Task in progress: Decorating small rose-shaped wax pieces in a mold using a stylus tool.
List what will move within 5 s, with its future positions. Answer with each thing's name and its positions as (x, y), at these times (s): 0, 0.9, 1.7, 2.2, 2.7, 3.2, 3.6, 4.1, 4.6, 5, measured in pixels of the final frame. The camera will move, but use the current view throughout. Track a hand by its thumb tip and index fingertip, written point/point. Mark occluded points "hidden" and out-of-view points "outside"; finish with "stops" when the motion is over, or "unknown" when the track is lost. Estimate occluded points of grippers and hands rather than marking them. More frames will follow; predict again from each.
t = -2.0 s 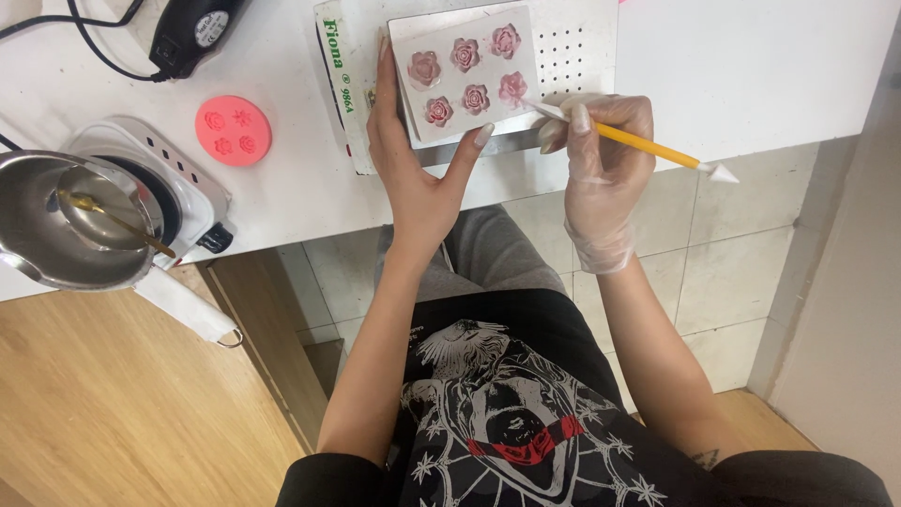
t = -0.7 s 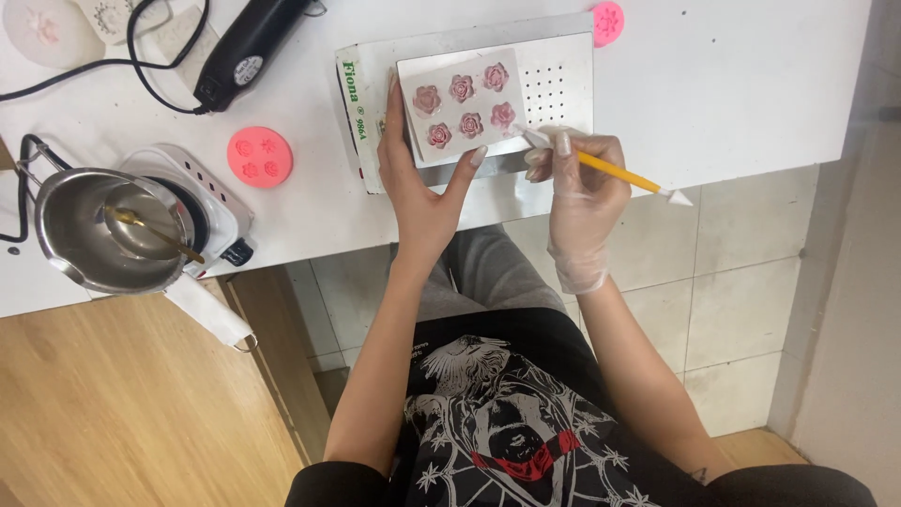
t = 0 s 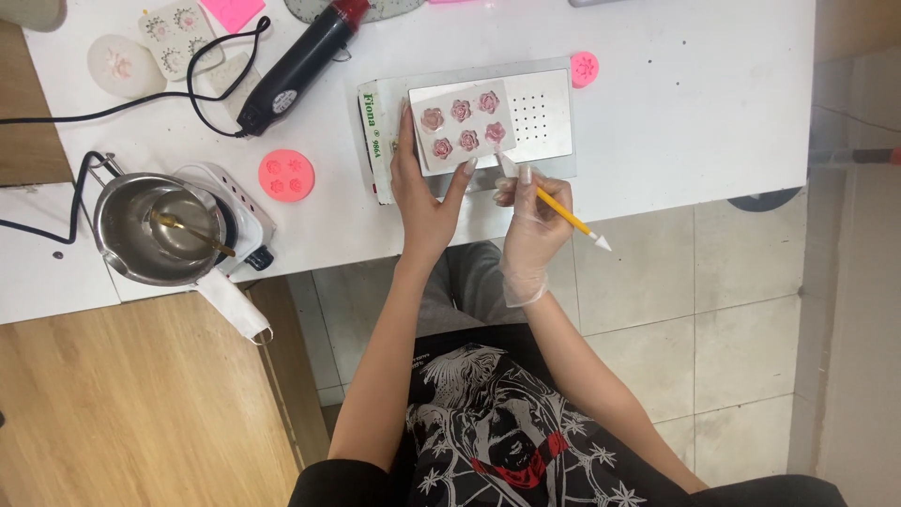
yellow stylus tool with white tips: (555, 206) (560, 197) (544, 194) (540, 188) (590, 161) (630, 69) (577, 109) (577, 114) (566, 119) (564, 123)
left hand: (473, 163)/(404, 110) (478, 162)/(403, 110) (480, 149)/(404, 109) (479, 145)/(406, 108) (441, 132)/(405, 101) (429, 133)/(408, 103) (442, 132)/(409, 101) stops
right hand: (527, 173)/(528, 180) (532, 168)/(530, 173) (514, 162)/(511, 171) (516, 157)/(504, 168) (555, 125)/(540, 142) (587, 48)/(571, 55) (536, 104)/(531, 95) (539, 108)/(534, 94) (520, 109)/(518, 88) (525, 115)/(521, 90)

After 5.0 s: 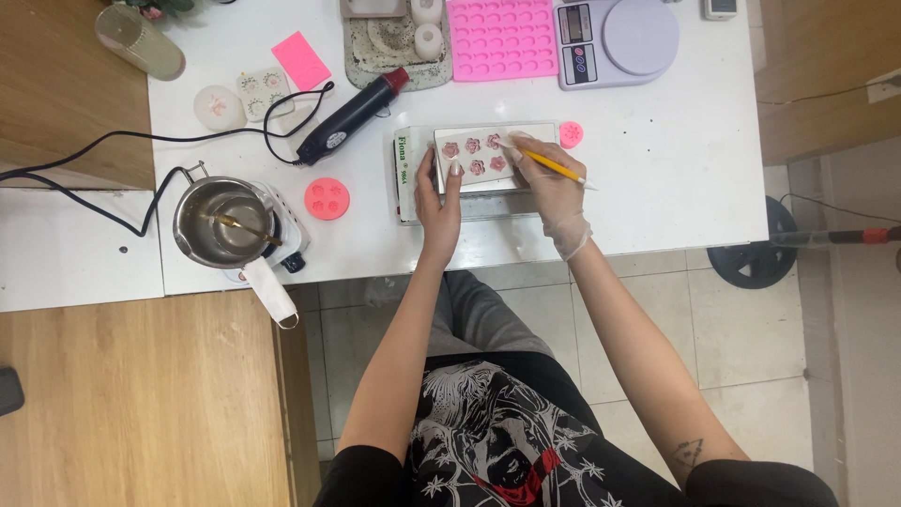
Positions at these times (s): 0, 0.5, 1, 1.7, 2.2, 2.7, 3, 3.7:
yellow stylus tool with white tips: (546, 162) (565, 135) (552, 128) (554, 126) (552, 110) (540, 104) (542, 105) (555, 106)
right hand: (516, 155)/(514, 139) (536, 132)/(525, 126) (519, 137)/(515, 126) (530, 132)/(521, 119) (526, 116)/(521, 122) (514, 118)/(517, 124) (515, 116)/(519, 125) (528, 114)/(529, 123)

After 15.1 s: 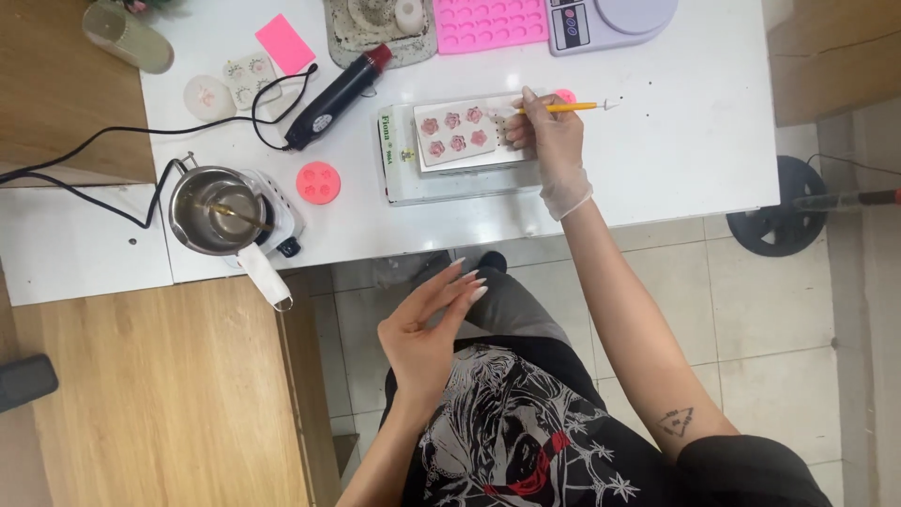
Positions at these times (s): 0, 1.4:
yellow stylus tool with white tips: (560, 107) (526, 180)
left hand: (462, 292)/(454, 261) (443, 192)/(396, 114)
right hand: (528, 92)/(518, 109) (489, 173)/(497, 175)

